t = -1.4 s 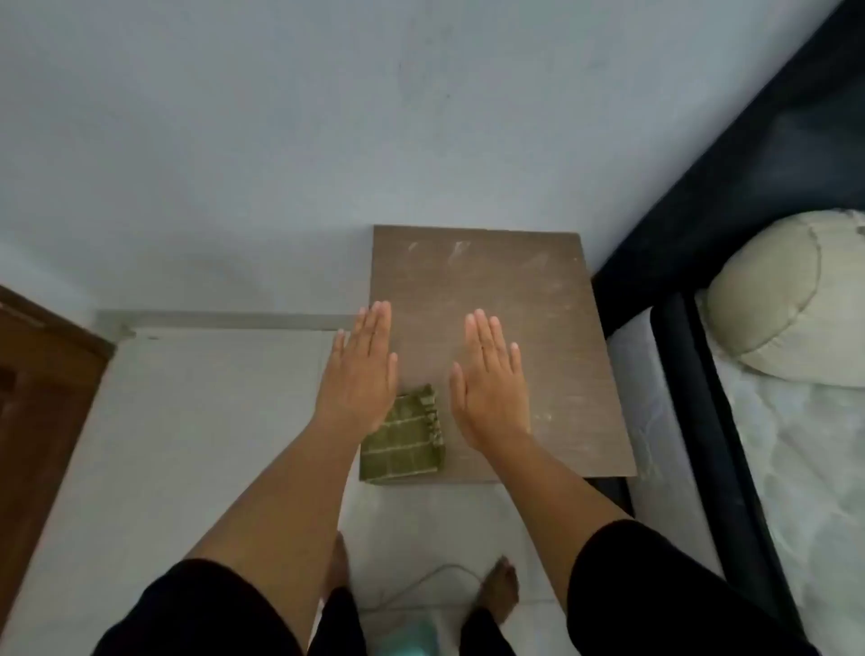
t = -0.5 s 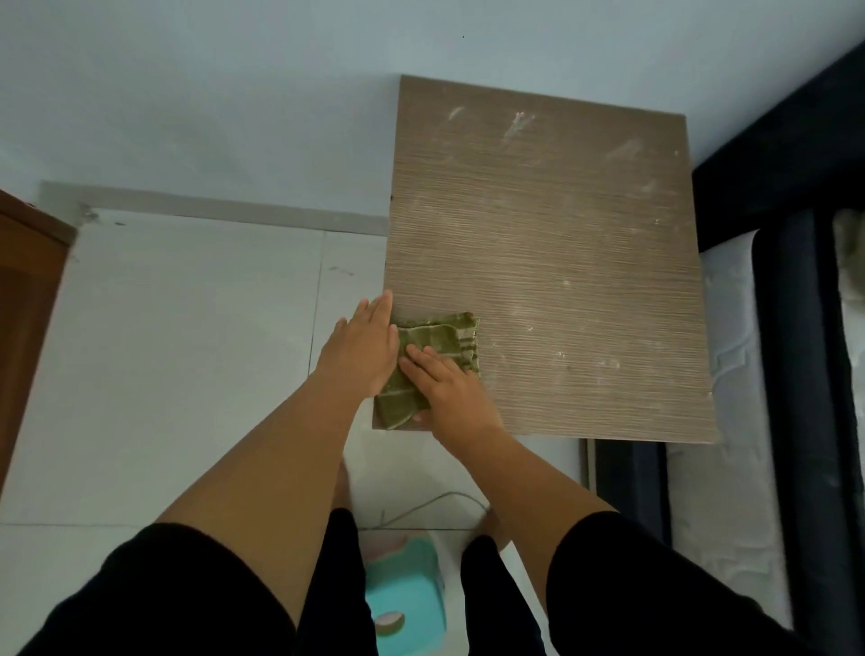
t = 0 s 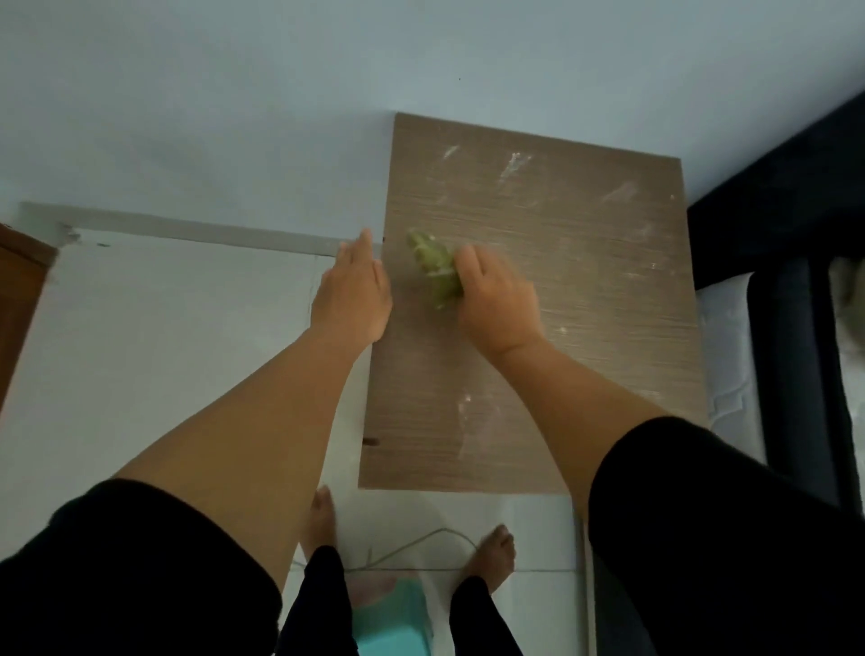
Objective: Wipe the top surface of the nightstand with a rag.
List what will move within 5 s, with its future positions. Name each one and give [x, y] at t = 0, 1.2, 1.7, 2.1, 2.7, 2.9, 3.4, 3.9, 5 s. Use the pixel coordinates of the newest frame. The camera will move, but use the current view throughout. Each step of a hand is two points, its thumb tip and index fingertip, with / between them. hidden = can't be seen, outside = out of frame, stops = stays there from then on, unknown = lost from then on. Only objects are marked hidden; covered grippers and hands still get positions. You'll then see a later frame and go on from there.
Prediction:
green checked rag: [443, 271] [430, 125] [418, 206] [413, 307] [418, 457] [423, 473] [455, 318] [489, 144] [468, 151]
left hand: [376, 263]/[365, 229] [402, 180]/[382, 165] [355, 219]/[389, 224] [335, 266]/[392, 287] [347, 357]/[386, 370] [354, 352]/[402, 380] [386, 239]/[403, 259] [443, 202]/[432, 187] [425, 203]/[421, 155]
right hand: [467, 288]/[458, 282] [419, 138]/[408, 106] [407, 219]/[391, 190] [400, 317]/[385, 287] [403, 475]/[387, 445] [408, 491]/[392, 463] [468, 338]/[462, 312] [513, 150]/[502, 128] [469, 165]/[439, 137]

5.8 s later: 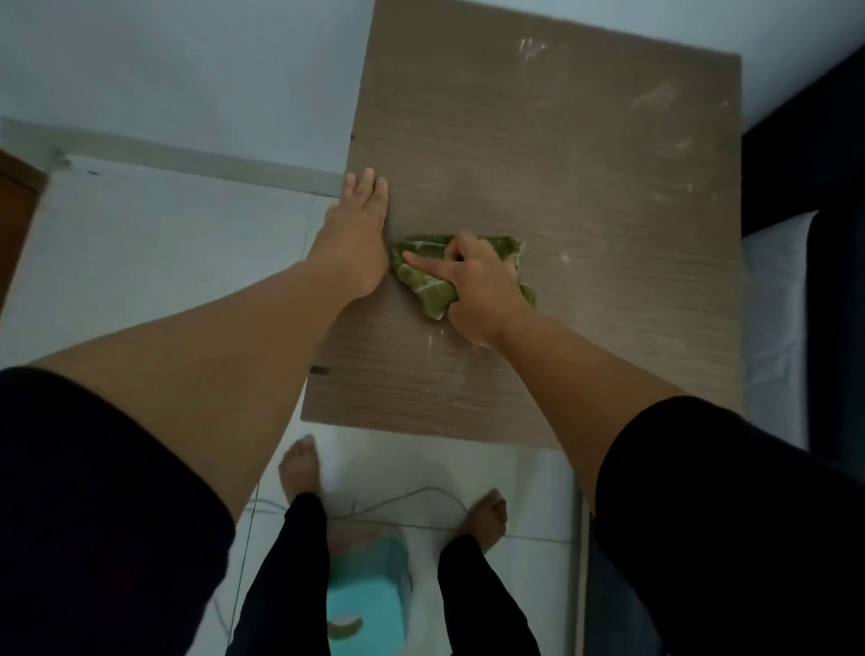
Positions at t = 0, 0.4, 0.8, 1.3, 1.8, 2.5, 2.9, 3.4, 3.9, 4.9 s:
green checked rag: [457, 272] [441, 424] [446, 467] [546, 139] [568, 11] [544, 26] [532, 90] [528, 238] [504, 396] [644, 132]
left hand: [364, 228]/[373, 166] [372, 306]/[378, 250] [381, 317]/[389, 254] [454, 185]/[459, 126] [493, 123]/[486, 81] [487, 121]/[482, 78] [471, 114]/[463, 76] [453, 181]/[445, 143] [475, 266]/[458, 218] [536, 173]/[521, 136]
right hand: [448, 294]/[405, 247] [424, 446]/[384, 406] [438, 493]/[408, 447] [551, 160]/[540, 117] [579, 7]/outside [534, 50]/[523, 21] [524, 114]/[508, 87] [514, 263]/[500, 230] [492, 425]/[472, 383] [659, 147]/[655, 117]

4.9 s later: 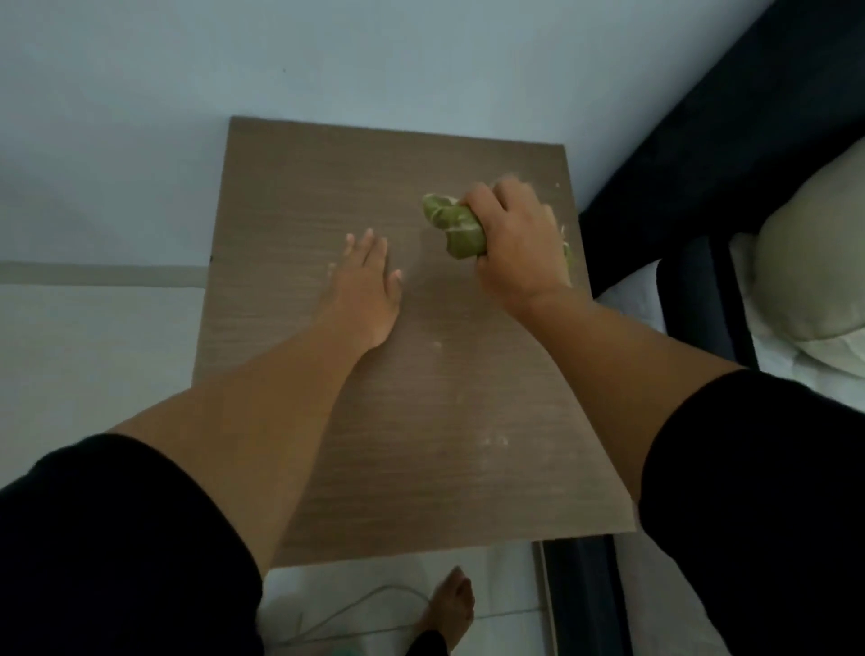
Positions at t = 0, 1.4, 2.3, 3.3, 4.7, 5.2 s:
green checked rag: [470, 227] [456, 167] [466, 383] [494, 395] [515, 154] [507, 246]
left hand: [394, 266]/[379, 233] [409, 199]/[397, 165] [388, 307]/[382, 264] [426, 335]/[411, 290] [461, 245]/[449, 205] [446, 239]/[446, 203]
right hand: [485, 238]/[477, 213] [422, 148]/[435, 162] [423, 371]/[432, 368] [471, 391]/[477, 396] [496, 162]/[493, 143] [486, 264]/[485, 236]

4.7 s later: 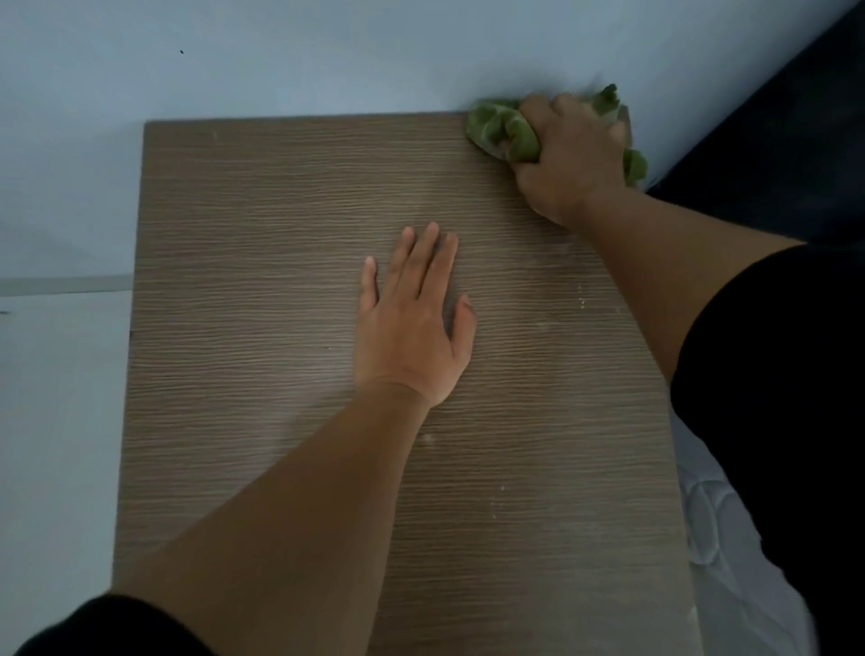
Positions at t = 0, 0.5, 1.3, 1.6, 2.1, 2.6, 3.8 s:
green checked rag: [547, 135] [532, 287] outside outside [643, 561] [678, 174] [606, 302]
left hand: [462, 294]/[446, 230] [441, 286]/[440, 230] [454, 429]/[442, 367] [450, 469]/[437, 402] [497, 410]/[478, 343] [518, 265]/[506, 206] [516, 260]/[502, 207]
right hand: [517, 152]/[515, 119] [500, 316]/[500, 270] outside outside [619, 591]/[604, 527] [665, 196]/[653, 135] [604, 339]/[591, 297]

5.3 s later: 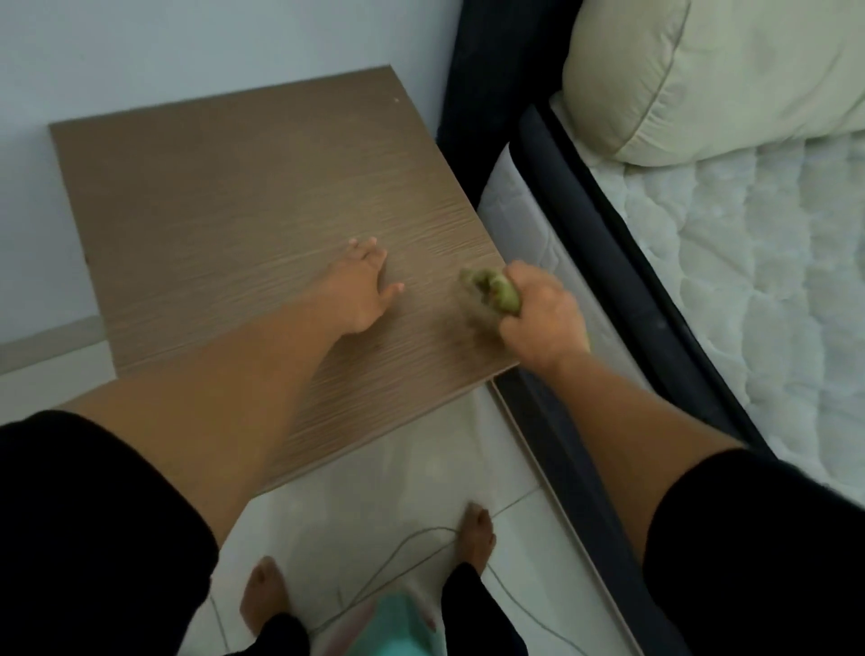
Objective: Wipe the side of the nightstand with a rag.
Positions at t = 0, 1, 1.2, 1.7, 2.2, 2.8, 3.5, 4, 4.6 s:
green checked rag: [495, 292] [529, 306] [539, 320] [534, 364] [434, 419] [249, 490] [209, 528] [240, 512] [303, 474]
left hand: [401, 282]/[379, 242] [475, 318]/[459, 267] [477, 341]/[466, 290] [437, 371]/[449, 338] [341, 400]/[352, 362] [237, 426]/[254, 397] [212, 459]/[206, 421] [167, 526]/[169, 500] [243, 517]/[242, 491]
right hand: [506, 313]/[504, 296] [558, 297]/[545, 302] [554, 318]/[548, 299] [530, 360]/[537, 356] [424, 413]/[433, 418] [233, 508]/[241, 494] [218, 540]/[192, 535] [254, 533]/[225, 514] [314, 491]/[284, 468]

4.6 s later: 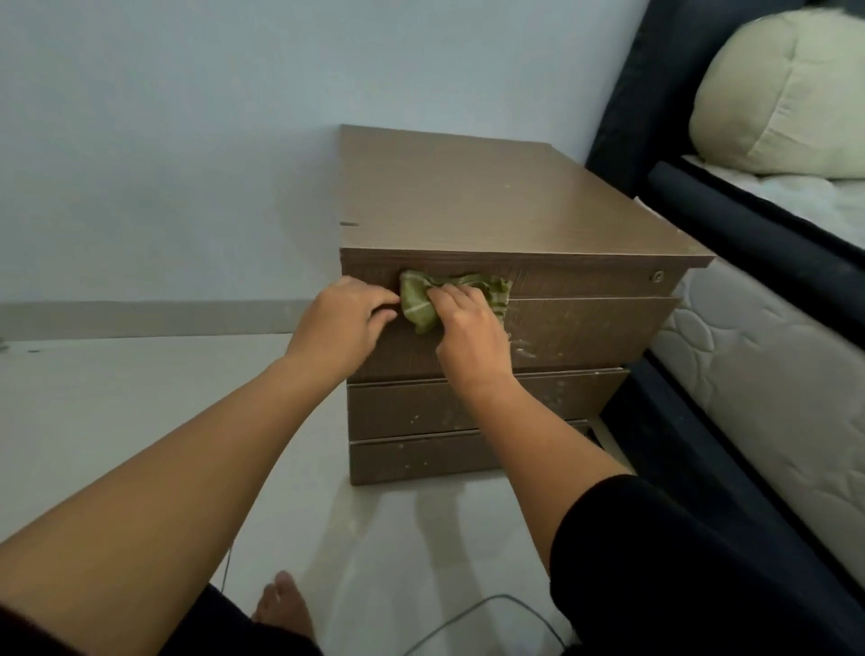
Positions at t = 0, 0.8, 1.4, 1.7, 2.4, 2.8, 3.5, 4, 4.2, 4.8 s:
green checked rag: [450, 299] [685, 323] [663, 311] [623, 321] [444, 320] [384, 318] [315, 361] [364, 339] [367, 341] [467, 351]
left hand: [390, 305]/[394, 291] [549, 305]/[554, 289] [554, 304]/[565, 292] [527, 303]/[546, 291] [364, 302]/[394, 285] [312, 306]/[341, 285] [263, 351]/[289, 330] [323, 380]/[337, 366] [339, 385]/[344, 371] [426, 405]/[383, 357]
right hand: [454, 324]/[434, 291] [687, 341]/[691, 312] [641, 327]/[676, 311] [598, 327]/[635, 310] [418, 337]/[446, 295] [357, 347]/[377, 295] [327, 394]/[296, 374] [367, 380]/[356, 376] [376, 380]/[356, 375] [479, 386]/[458, 383]

